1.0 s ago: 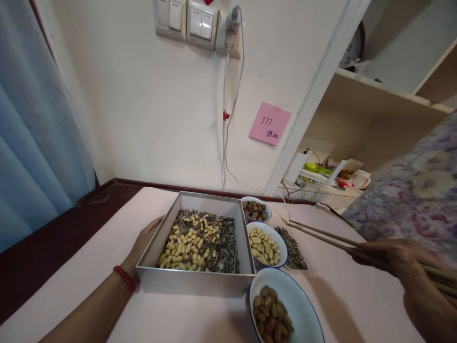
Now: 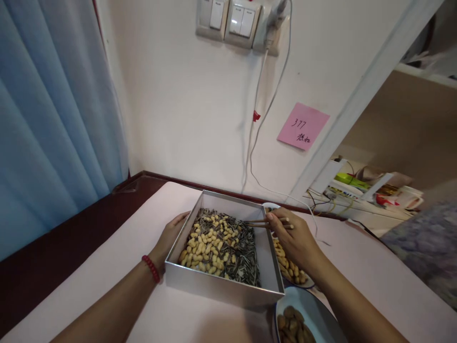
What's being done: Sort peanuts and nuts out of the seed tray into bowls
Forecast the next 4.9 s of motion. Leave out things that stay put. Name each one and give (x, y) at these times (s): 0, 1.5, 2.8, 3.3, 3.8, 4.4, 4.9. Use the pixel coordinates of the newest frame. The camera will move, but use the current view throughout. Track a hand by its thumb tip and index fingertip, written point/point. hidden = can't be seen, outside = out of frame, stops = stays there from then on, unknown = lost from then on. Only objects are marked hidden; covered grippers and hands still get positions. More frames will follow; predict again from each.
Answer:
pair of wooden chopsticks: (270, 224) (328, 260) hidden hidden (278, 236) (290, 240) (311, 253)
right hand: (268, 213)/(267, 226) (342, 257)/(326, 265) unknown

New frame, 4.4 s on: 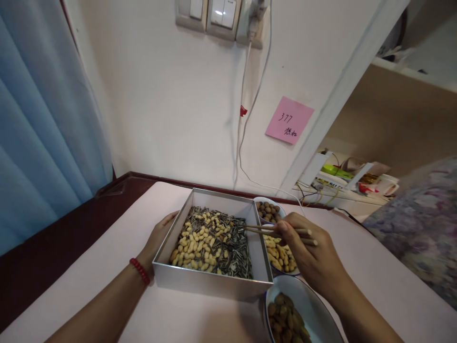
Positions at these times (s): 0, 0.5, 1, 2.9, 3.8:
pair of wooden chopsticks: (276, 232) (295, 243) (320, 256) (333, 256) (265, 236)

